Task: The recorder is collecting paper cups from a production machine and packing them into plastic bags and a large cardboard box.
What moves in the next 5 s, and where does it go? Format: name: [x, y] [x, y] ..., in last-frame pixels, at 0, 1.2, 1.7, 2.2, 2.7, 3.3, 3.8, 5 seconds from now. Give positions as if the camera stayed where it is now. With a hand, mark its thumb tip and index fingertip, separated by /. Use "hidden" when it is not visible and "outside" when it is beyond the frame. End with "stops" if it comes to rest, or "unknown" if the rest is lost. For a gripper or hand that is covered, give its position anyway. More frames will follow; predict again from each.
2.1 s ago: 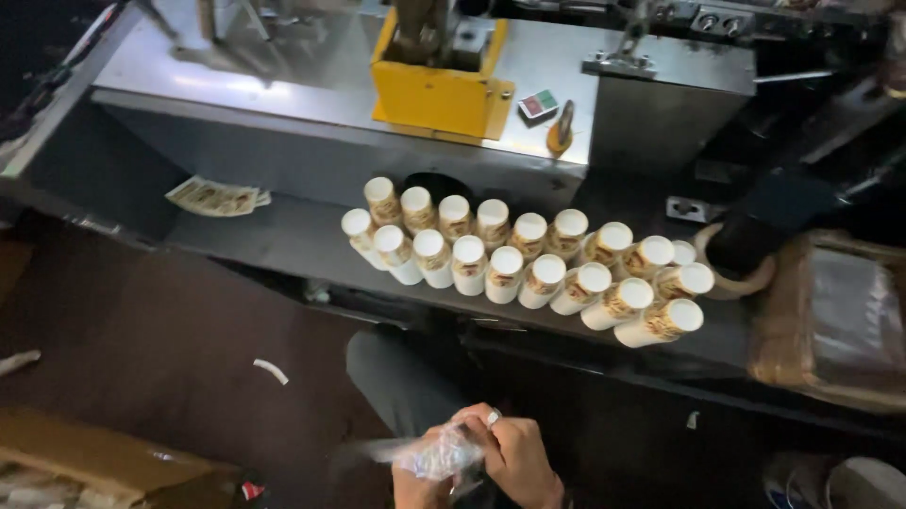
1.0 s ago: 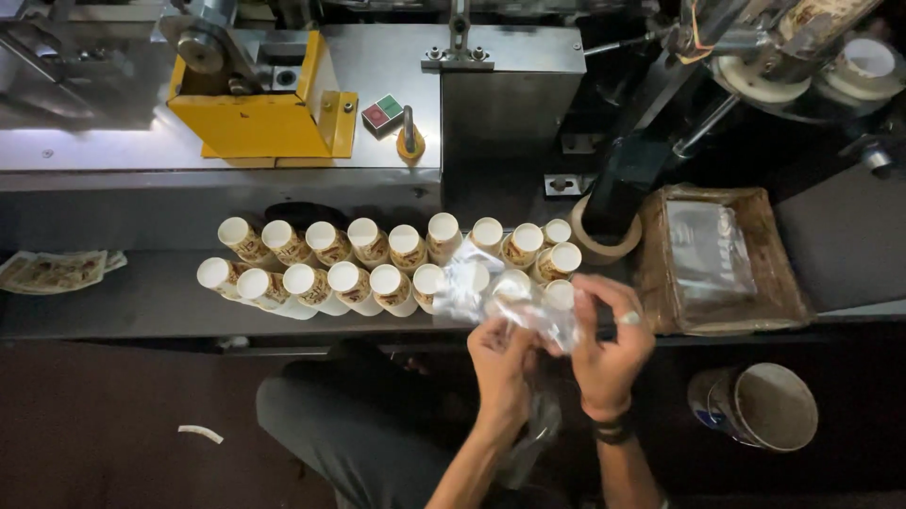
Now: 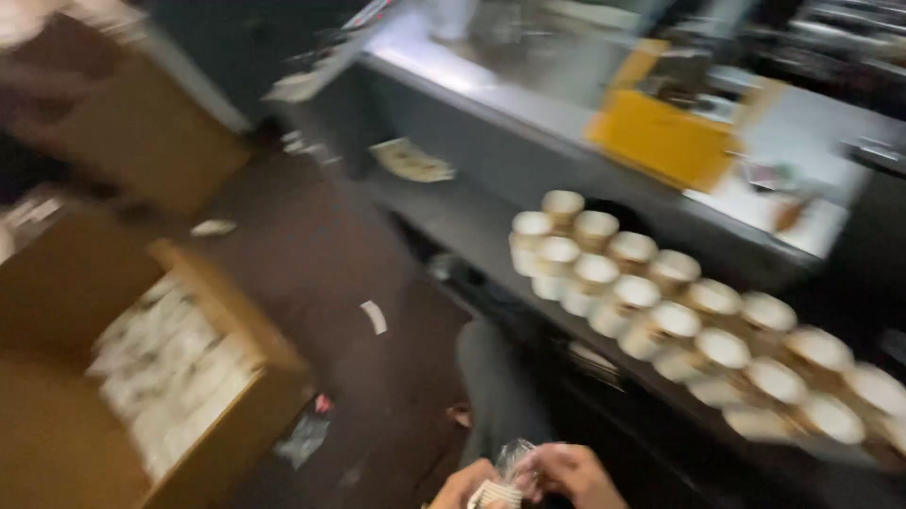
stack of paper cups: [905, 466] [905, 466] [905, 466] [905, 466] [905, 466] [905, 466] outside hidden
clear plastic bag: hidden [525, 472] [515, 465] [533, 499] outside outside outside hidden
left hand: [501, 500]/[494, 492] outside/[506, 426] [510, 475]/[504, 450] [502, 447]/[535, 457] [539, 502]/outside outside outside unknown
right hand: [570, 469]/[553, 470] [541, 467]/[539, 466] [557, 469]/[555, 439] [571, 469]/[550, 457] [627, 498]/outside outside outside/[905, 506] outside/[548, 508]

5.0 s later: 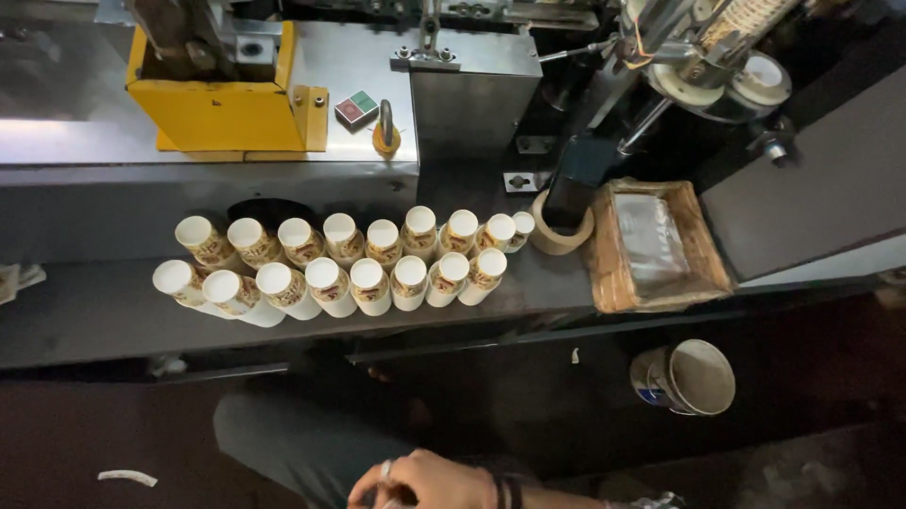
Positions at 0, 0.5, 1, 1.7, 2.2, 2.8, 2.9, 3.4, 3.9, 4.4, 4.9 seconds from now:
clear plastic bag: hidden [660, 231] [673, 251] [368, 494] [375, 502] [313, 465] [300, 503] outside [372, 483] outside [409, 468]
right hand: outside/[361, 504] [660, 267]/[688, 243] [713, 248]/[713, 249] [385, 451]/[374, 443] [374, 482]/[365, 479] [401, 461]/[396, 457] [399, 505]/[394, 500] outside [375, 434]/[376, 437] [388, 441]/[371, 446] [423, 478]/[431, 496]

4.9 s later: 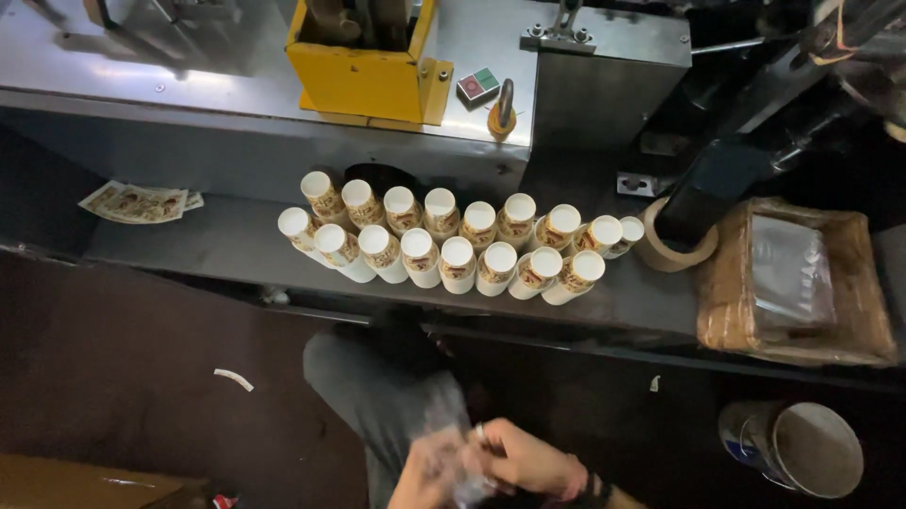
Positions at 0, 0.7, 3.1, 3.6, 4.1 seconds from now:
clear plastic bag: [453, 445] [567, 300] hidden hidden hidden
left hand: [459, 456]/[459, 452] [564, 289]/[570, 282] unknown
right hand: [465, 459]/[469, 478] [617, 264]/[621, 251] [393, 447]/[391, 449] [399, 445]/[397, 447] [443, 448]/[424, 406]

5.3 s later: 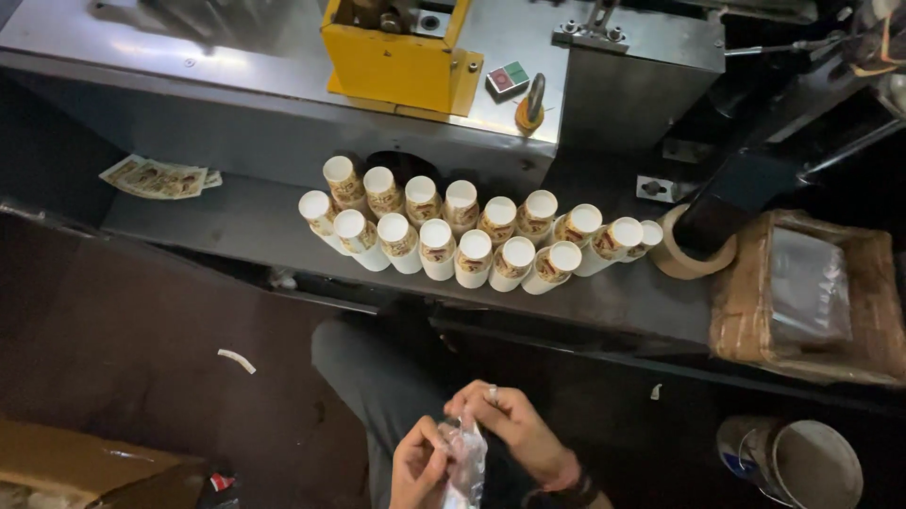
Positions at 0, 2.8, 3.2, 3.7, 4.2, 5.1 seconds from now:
bunch of clear plastic bags: [807, 286] [863, 268] outside outside [368, 452] [372, 438]
left hand: [443, 444]/[446, 447] [372, 402]/[380, 405] [442, 398]/[451, 392] [460, 411]/[470, 404] [386, 418]/[393, 405] [387, 429]/[401, 428]
right hand: [477, 400]/[473, 422] [830, 281]/[870, 290] [896, 270]/[899, 273] outside [413, 449]/[433, 381] [410, 462]/[402, 381]

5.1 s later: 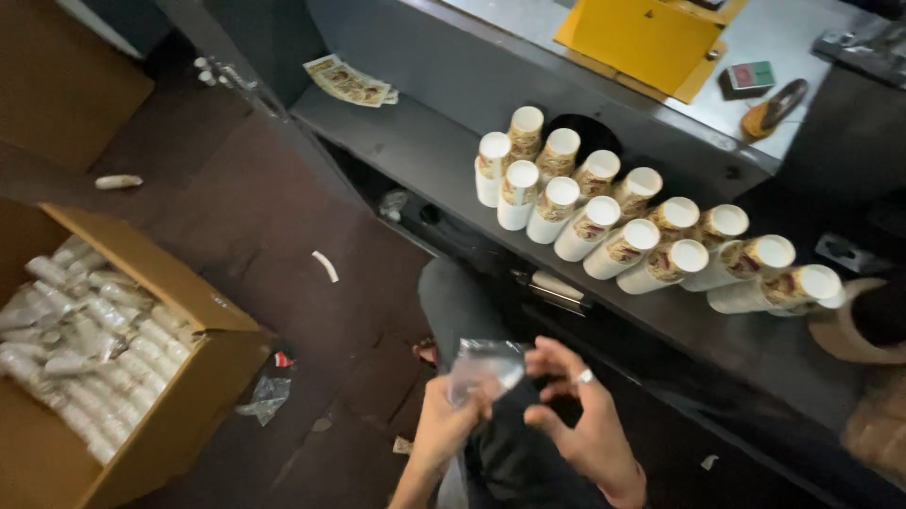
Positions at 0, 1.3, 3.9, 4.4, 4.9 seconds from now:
stack of paper cups: [664, 267] [664, 267] [478, 446] hidden hidden
bunch of clear plastic bags: [481, 379] [489, 378] [465, 415] hidden hidden
left hand: [483, 378]/[491, 383] [530, 402]/[527, 404] [492, 439]/[497, 423] unknown
right hand: [516, 417]/[527, 341] [585, 394]/[573, 420] [527, 412]/[506, 432] [505, 432]/[490, 400] [491, 413]/[484, 392]

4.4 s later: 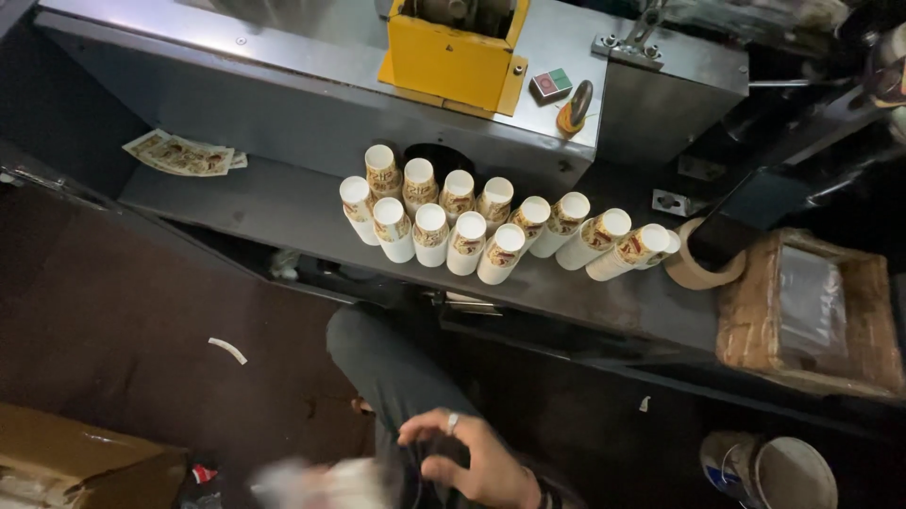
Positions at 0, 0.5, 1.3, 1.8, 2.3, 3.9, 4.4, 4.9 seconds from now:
stack of paper cups: [501, 253] [501, 253] [501, 253] [501, 253] [501, 253] [426, 485] hidden hidden
stack of paper cups: [630, 252] [630, 252] [630, 252] [630, 252] [630, 252] [630, 252] [630, 252] [620, 286]
bunch of clear plastic bags: hidden hidden [416, 422] [387, 416] [453, 423] [392, 450] [322, 472] [257, 492]
clear plastic bag: hidden hidden [446, 427] [427, 455] [410, 487] [432, 464] hidden hidden
right hand: [424, 459]/[407, 432] [412, 443]/[403, 424] [456, 408]/[454, 418] [451, 407]/[442, 402] [463, 464]/[460, 467] [440, 436]/[427, 456] [495, 393]/[497, 366] [607, 288]/[664, 261]

